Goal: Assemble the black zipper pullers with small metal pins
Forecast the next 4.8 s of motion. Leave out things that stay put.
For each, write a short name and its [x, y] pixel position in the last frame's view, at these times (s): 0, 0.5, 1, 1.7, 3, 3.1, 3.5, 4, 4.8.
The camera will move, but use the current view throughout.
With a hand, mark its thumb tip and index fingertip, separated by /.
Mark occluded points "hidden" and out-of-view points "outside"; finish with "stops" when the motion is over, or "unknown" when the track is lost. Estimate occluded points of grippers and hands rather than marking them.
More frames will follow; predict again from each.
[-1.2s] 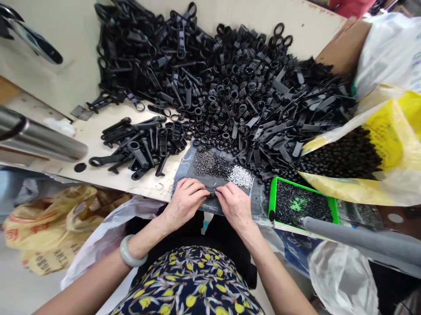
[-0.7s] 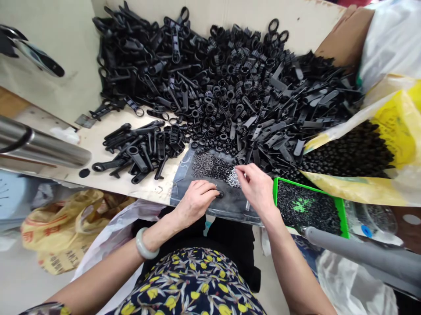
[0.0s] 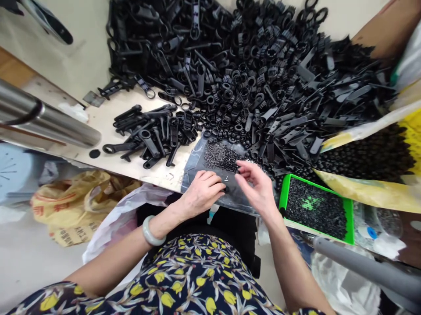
gray electric screwdriver: [352, 260] [352, 260] [352, 260] [352, 260] [310, 219] [303, 214] [268, 193] [265, 191] [254, 194]
right hand: [238, 175]/[237, 166] [229, 194]/[225, 188] [236, 186]/[231, 183] [235, 193]/[229, 191] [253, 204]/[262, 189] [250, 195]/[259, 185] [240, 178]/[249, 176] [237, 178]/[247, 178] [220, 185]/[230, 182]

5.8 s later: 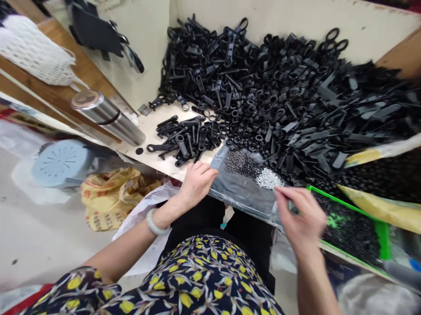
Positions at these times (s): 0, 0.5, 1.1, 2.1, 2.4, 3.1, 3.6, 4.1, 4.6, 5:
black ring-ended puller body: hidden hidden hidden hidden hidden hidden hidden hidden [223, 165] [221, 186]
left hand: [214, 174]/[217, 175] [224, 169]/[223, 170] [221, 181]/[220, 184] [235, 186]/[231, 191] [237, 191]/[232, 196] [236, 190]/[234, 195] [238, 189]/[237, 196] [224, 125]/[215, 126] [230, 165]/[222, 165] [226, 188]/[223, 183]
right hand: [281, 197]/[282, 189] [247, 174]/[247, 175] [241, 188]/[240, 188] [237, 189]/[233, 188] [236, 194]/[231, 192] [236, 196]/[232, 191] [238, 192]/[234, 189] [236, 187]/[233, 187] [238, 188]/[236, 188] [239, 189]/[236, 188]

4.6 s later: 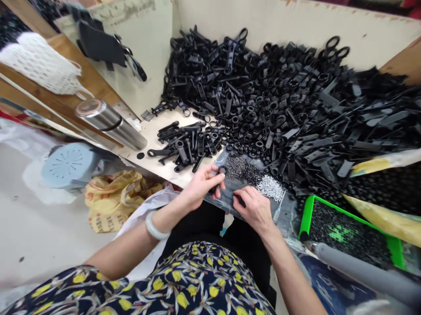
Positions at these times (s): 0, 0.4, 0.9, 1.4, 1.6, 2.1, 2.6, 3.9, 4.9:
black ring-ended puller body: [220, 172] [218, 193] [223, 195] stops
left hand: [227, 172]/[220, 172] [223, 196]/[221, 190] [229, 203]/[228, 193] [229, 206]/[229, 194] [228, 205]/[229, 194] [229, 205]/[230, 193] [227, 204]/[229, 192] [226, 205]/[226, 193] [228, 211]/[223, 195]
right hand: [237, 195]/[235, 195] [238, 196]/[235, 195] [230, 201]/[227, 198] [232, 203]/[227, 199] [232, 202]/[228, 199] [231, 201]/[229, 198] [230, 200]/[228, 197] [232, 198]/[233, 202] [227, 212]/[227, 210]

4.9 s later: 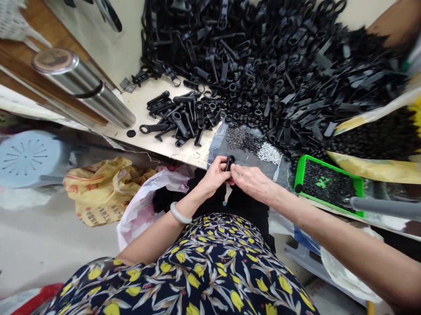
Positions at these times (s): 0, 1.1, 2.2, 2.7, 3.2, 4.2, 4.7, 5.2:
black ring-ended puller body: [229, 164] [228, 153] [232, 154] [236, 152] [236, 152] [236, 158] [235, 159] [233, 164]
flat black puller lever: hidden [247, 155] [249, 166] [248, 165] [245, 163] [242, 167] [241, 167] [239, 171]
left hand: [237, 175]/[230, 163] [241, 155]/[232, 148] [241, 155]/[236, 147] [248, 154]/[243, 149] [247, 152]/[241, 147] [246, 151]/[243, 150] [246, 157]/[242, 155] [241, 158]/[239, 156]
right hand: [234, 178]/[233, 177] [247, 158]/[245, 158] [245, 161]/[240, 159] [245, 167]/[242, 151] [243, 167]/[244, 150] [247, 169]/[250, 165] [241, 169]/[236, 162] [231, 177]/[232, 165]

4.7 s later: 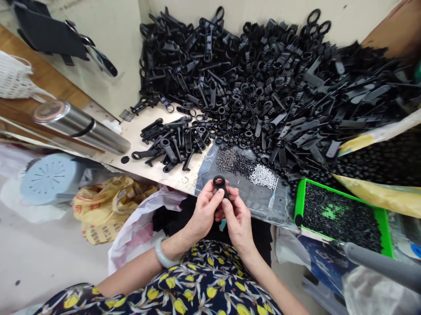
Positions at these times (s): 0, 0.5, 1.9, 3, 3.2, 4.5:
black ring-ended puller body: [220, 187] [218, 193] [228, 184] [228, 191] [214, 186] [235, 184]
left hand: [226, 189]/[226, 183] [220, 191]/[222, 185] [234, 188]/[237, 191] [230, 202]/[236, 197] [221, 194]/[233, 191] [228, 127]/[228, 127]
right hand: [225, 201]/[222, 190] [214, 209]/[218, 193] [227, 203]/[222, 194] [227, 198]/[222, 181] [237, 191]/[226, 177] [267, 167]/[264, 163]

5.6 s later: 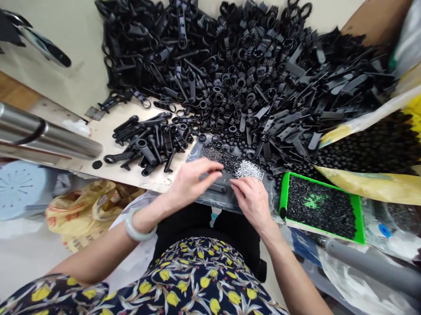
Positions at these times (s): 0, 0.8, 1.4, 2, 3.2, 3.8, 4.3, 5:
gray electric screwdriver: [365, 261] [365, 261] [365, 261] [365, 261] [365, 261] [365, 261] [365, 261] [283, 216]
black ring-ended puller body: [218, 188] [209, 194] [228, 194] [226, 190] [222, 193] hidden hidden [216, 195]
left hand: [220, 172]/[224, 167] [216, 193]/[222, 188] [225, 195]/[233, 191] [226, 192]/[233, 182] [230, 193]/[229, 190] stops
right hand: [234, 185]/[230, 180] [225, 181]/[226, 182] [233, 190]/[229, 189] [233, 190]/[229, 189] [234, 195]/[231, 194] [230, 198]/[221, 192] [254, 236]/[247, 228] [251, 194]/[249, 180]

